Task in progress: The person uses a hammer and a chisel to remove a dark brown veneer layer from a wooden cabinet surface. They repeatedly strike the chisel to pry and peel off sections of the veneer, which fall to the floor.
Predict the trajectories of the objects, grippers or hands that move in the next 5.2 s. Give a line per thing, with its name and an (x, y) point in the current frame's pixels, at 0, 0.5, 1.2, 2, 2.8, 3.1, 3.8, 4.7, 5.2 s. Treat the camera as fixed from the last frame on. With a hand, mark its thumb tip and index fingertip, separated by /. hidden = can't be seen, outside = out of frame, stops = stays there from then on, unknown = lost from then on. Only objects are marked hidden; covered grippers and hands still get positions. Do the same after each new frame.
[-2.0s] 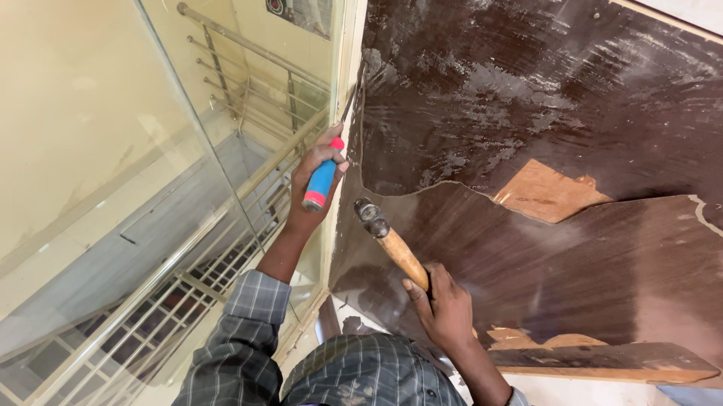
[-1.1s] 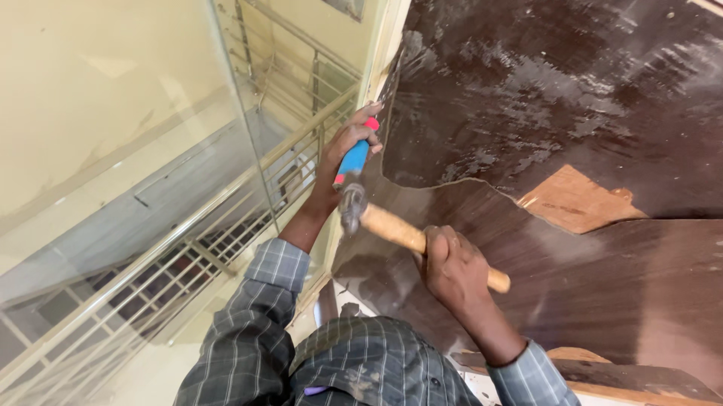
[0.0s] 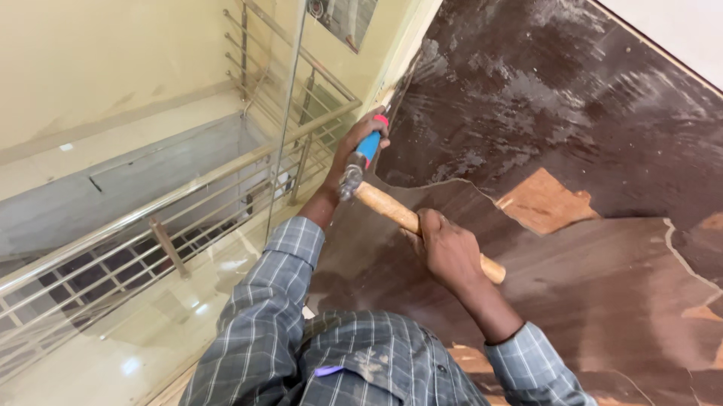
chisel with blue and pink handle: (376, 129) (367, 140) (363, 149) (361, 154) (362, 159) (360, 162) (358, 166) (358, 173) (356, 177)
ball-peen hammer with wooden handle: (407, 220) (394, 265) (392, 260) (387, 262) (386, 267) (375, 277) (388, 266) (377, 283) (380, 273)
left hand: (378, 146)/(383, 129) (375, 151)/(375, 136) (365, 160)/(367, 145) (370, 165)/(368, 151) (368, 170)/(368, 156) (369, 172)/(368, 159) (363, 175)/(364, 161) (364, 181)/(363, 167) (364, 185)/(363, 169)
right hand: (407, 235)/(420, 222) (398, 276)/(411, 255) (393, 271)/(405, 254) (392, 272)/(401, 257) (387, 276)/(398, 257) (388, 273)/(396, 257) (391, 277)/(400, 258) (393, 274)/(397, 262) (386, 280)/(395, 263)

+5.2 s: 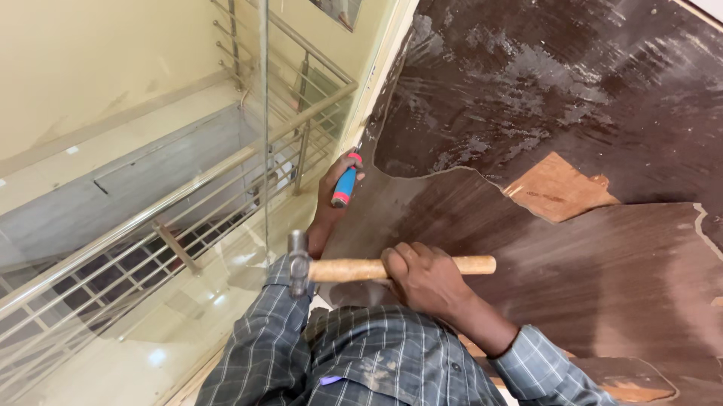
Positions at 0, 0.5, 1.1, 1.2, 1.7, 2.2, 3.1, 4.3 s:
chisel with blue and pink handle: (351, 168) (372, 164) (428, 147) (429, 142) (432, 127) (437, 126) (377, 151) (431, 144)
ball-peen hammer with wooden handle: (380, 268) (421, 253) (513, 265) (512, 263) (497, 246) (478, 244) (457, 258) (461, 239)
left hand: (360, 176)/(357, 160) (383, 176)/(381, 160) (442, 161)/(440, 144) (442, 156)/(441, 138) (426, 134)/(441, 120) (426, 135)/(446, 119) (389, 151)/(392, 137) (422, 146)/(437, 131)
right hand: (387, 276)/(394, 257) (418, 264)/(431, 250) (506, 282)/(493, 284) (507, 280)/(494, 281) (494, 265)/(479, 267) (475, 251)/(463, 250) (453, 268)/(442, 273) (457, 249)/(443, 256)

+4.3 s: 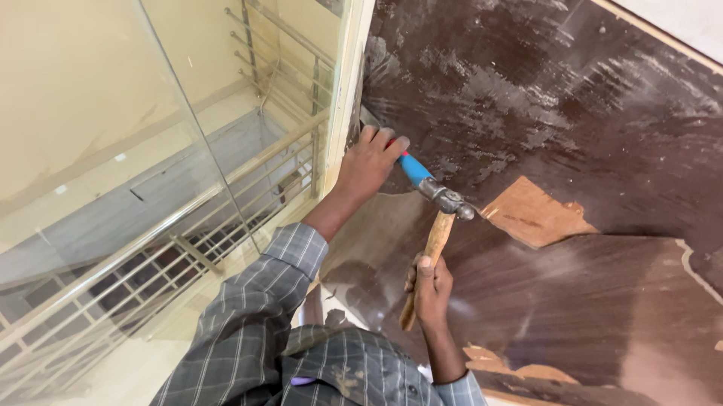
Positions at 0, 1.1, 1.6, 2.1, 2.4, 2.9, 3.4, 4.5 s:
chisel with blue and pink handle: (400, 153) (406, 171) (404, 165) (405, 168) (375, 183) (357, 202) (347, 220) (336, 259)
ball-peen hammer with wooden handle: (433, 249) (471, 288) (468, 277) (450, 289) (427, 274) (438, 287) (440, 300) (412, 295)
left hand: (392, 156)/(405, 141) (412, 167)/(408, 162) (400, 160)/(401, 157) (397, 165)/(401, 159) (374, 181)/(380, 173) (365, 196)/(367, 192) (366, 220)/(357, 208) (345, 267)/(346, 252)
right hand: (426, 259)/(416, 265) (467, 298)/(449, 303) (463, 289)/(447, 293) (432, 290)/(421, 291) (426, 280)/(410, 289) (436, 294)/(422, 305) (439, 306)/(426, 319) (410, 303)/(404, 319)

